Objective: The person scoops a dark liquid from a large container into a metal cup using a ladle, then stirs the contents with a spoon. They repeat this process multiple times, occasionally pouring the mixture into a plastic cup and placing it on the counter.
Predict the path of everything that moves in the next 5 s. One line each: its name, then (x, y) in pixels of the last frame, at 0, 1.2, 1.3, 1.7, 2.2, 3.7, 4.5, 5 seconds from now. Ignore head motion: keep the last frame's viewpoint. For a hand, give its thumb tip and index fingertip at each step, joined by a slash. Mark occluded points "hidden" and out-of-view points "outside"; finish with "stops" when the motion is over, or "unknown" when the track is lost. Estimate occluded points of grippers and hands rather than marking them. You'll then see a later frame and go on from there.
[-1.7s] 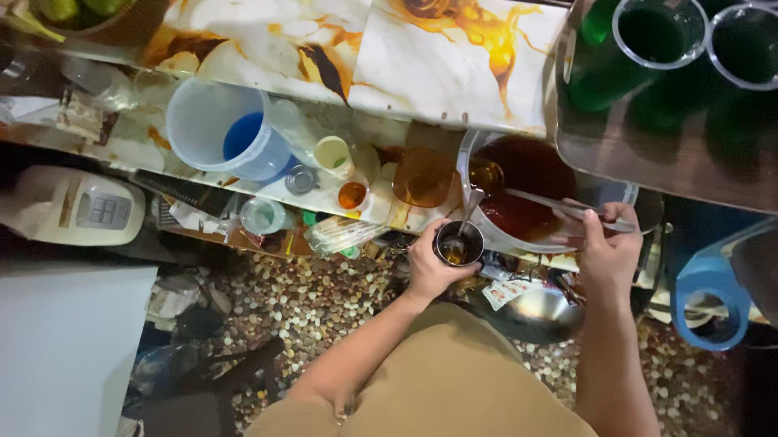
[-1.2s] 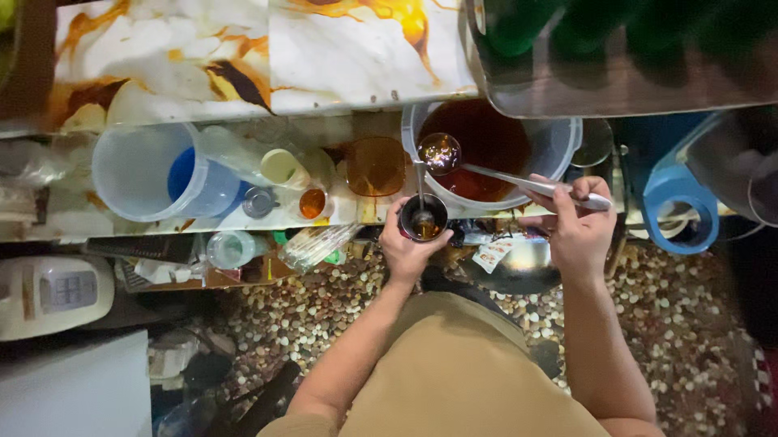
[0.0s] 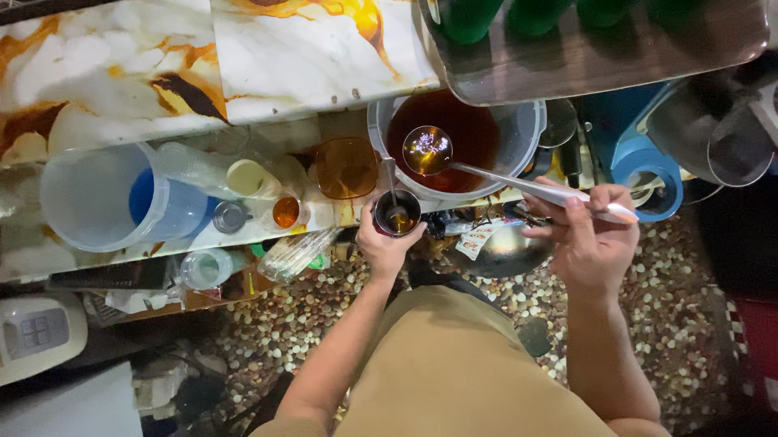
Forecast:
metal cup: (396, 214) (368, 224) (365, 223) (366, 223) (353, 230) (264, 230) (270, 226) (310, 214)
long metal ladle: (511, 181) (468, 223) (454, 226) (457, 228) (411, 172) (351, 148) (367, 156) (360, 142)
metal spoon: (393, 189) (358, 176) (354, 176) (359, 190) (343, 205) (269, 200) (274, 197) (311, 187)
left hand: (425, 222)/(384, 196) (393, 228)/(351, 204) (392, 229)/(350, 205) (394, 229)/(353, 204) (382, 234)/(335, 217) (284, 249)/(255, 210) (289, 247)/(264, 207) (333, 230)/(301, 196)
right hand: (575, 197)/(592, 194) (529, 257)/(538, 270) (523, 272)/(532, 293) (551, 289)/(556, 289) (459, 199)/(462, 207) (321, 135)/(333, 96) (366, 152)/(357, 123) (368, 144)/(364, 118)

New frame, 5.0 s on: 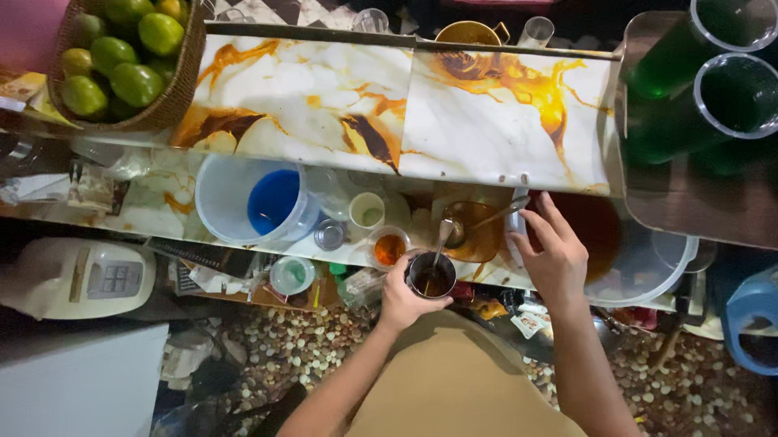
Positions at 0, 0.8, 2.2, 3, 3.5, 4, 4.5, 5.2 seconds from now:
metal cup: (430, 276) (462, 285) (440, 287) (347, 284) (345, 294) (353, 299) stops
metal spoon: (439, 251) (488, 262) (460, 293) (353, 282) (354, 305) (362, 304) (370, 302) (359, 311)
left hand: (449, 299)/(426, 256) (475, 310)/(465, 259) (462, 299)/(433, 257) (363, 302)/(345, 253) (357, 315)/(348, 265) (367, 319)/(356, 271) stops
right hand: (515, 234)/(524, 212) (483, 267)/(481, 249) (474, 297)/(467, 287) (363, 288)/(356, 279) (367, 309)/(362, 299) (373, 318)/(368, 309) (377, 313)/(374, 305) (369, 315)/(365, 307)

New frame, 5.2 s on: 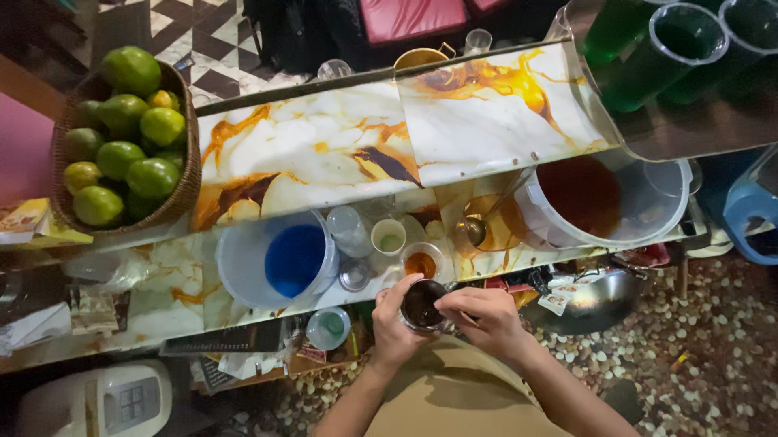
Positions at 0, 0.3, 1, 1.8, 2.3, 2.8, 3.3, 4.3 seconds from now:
metal cup: (424, 305) (426, 306) (425, 306) (426, 307) (424, 304) (428, 307) (422, 306) (376, 317)
metal spoon: (436, 308) (443, 305) (442, 308) (443, 300) (446, 298) (447, 296) (446, 295) (395, 301)
left hand: (440, 323)/(417, 276) (442, 323)/(421, 277) (442, 322)/(417, 276) (439, 324)/(420, 278) (443, 323)/(418, 276) (443, 324)/(419, 277) (440, 324)/(415, 277) (405, 325)/(355, 298)
right hand: (447, 308)/(442, 301) (452, 308)/(450, 301) (453, 309)/(451, 300) (455, 307)/(451, 299) (459, 302)/(454, 293) (459, 300)/(456, 290) (457, 297)/(456, 290) (408, 298)/(402, 293)

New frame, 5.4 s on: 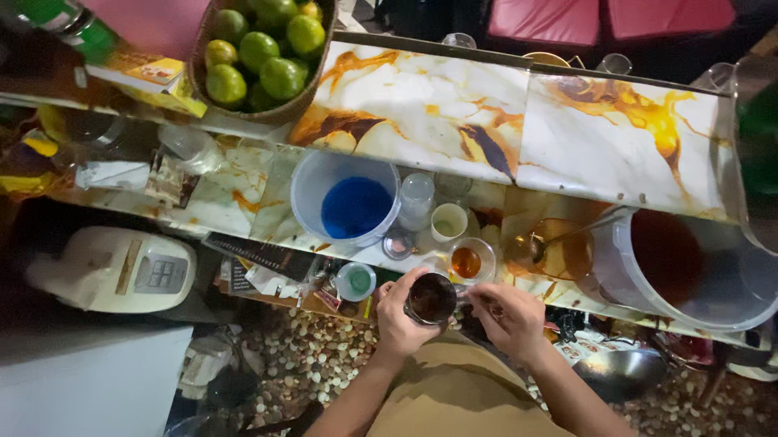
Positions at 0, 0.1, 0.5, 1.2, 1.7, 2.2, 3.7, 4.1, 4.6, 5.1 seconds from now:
metal cup: (430, 299) (438, 299) (452, 297) (462, 298) (462, 301) (471, 302) stops
metal spoon: (459, 294) (461, 295) (475, 293) (483, 293) (483, 300) (486, 301) (497, 309) (495, 311) (505, 312) (511, 307)
left hand: (446, 317)/(424, 270) (454, 317)/(431, 269) (470, 316)/(447, 267) (477, 317)/(457, 267) (480, 322)/(457, 272) (488, 323)/(467, 272) stops
right hand: (473, 296)/(472, 288) (477, 296)/(474, 288) (492, 299)/(491, 288) (496, 305)/(497, 299) (490, 307)/(489, 299) (498, 313)/(496, 305) (505, 315)/(505, 309) (504, 316)/(506, 310) (521, 324)/(521, 321) (538, 323)/(538, 322)

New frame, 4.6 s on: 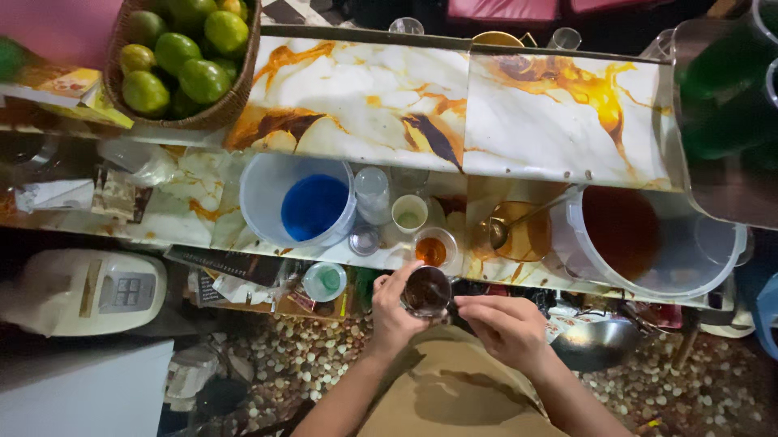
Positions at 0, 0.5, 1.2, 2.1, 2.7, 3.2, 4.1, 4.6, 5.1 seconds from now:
metal cup: (427, 291) (424, 289) (422, 287) (411, 265) (415, 259) (412, 255) (403, 247) (395, 236) (401, 239)
metal spoon: (450, 299) (456, 293) (473, 293) (516, 283) stops
left hand: (445, 312)/(418, 262) (443, 307)/(418, 260) (439, 305)/(413, 262) (424, 282)/(408, 241) (425, 280)/(421, 240) (421, 266)/(424, 236) (412, 252)/(427, 231) (402, 249)/(425, 222) (417, 252)/(435, 232)
right hand: (467, 309)/(465, 307) (483, 307)/(482, 305) (517, 308)/(520, 303) (563, 300)/(567, 300) (551, 300)/(560, 304) (541, 304)/(551, 305) stops

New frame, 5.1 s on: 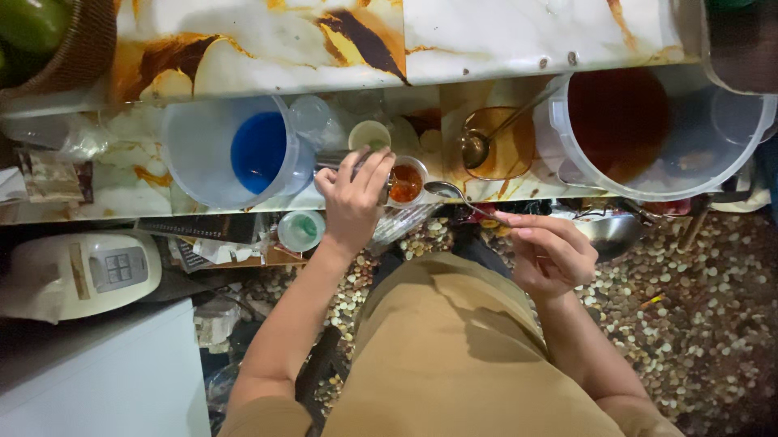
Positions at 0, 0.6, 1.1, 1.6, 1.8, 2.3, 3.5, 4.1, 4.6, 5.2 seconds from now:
metal cup: (351, 171) (364, 163) (348, 146) (350, 152) (384, 182) (404, 247) (459, 212) (446, 214) (458, 233) (521, 238)
long metal ladle: (511, 119) (511, 119) (511, 119) (511, 119) (511, 119) (511, 119) (511, 119) (505, 130) (554, 209) (706, 191)
metal spoon: (477, 209) (475, 213) (473, 213) (482, 215) (475, 219) (416, 241) (470, 181) (460, 185) (485, 209) (550, 217)
left hand: (374, 182)/(388, 155) (393, 179)/(408, 154) (385, 170)/(405, 146) (386, 165)/(397, 125) (410, 202)/(386, 140) (411, 274)/(402, 228) (484, 234)/(454, 185) (467, 241)/(444, 190) (466, 267)/(466, 205) (529, 273)/(531, 211)
right hand: (515, 223)/(519, 227) (507, 226)/(514, 229) (507, 225)/(511, 227) (539, 253)/(549, 253) (540, 263)/(555, 265) (424, 236)/(426, 222) (486, 129)/(523, 77) (483, 160)/(513, 112) (563, 228)/(566, 216) (754, 198)/outside

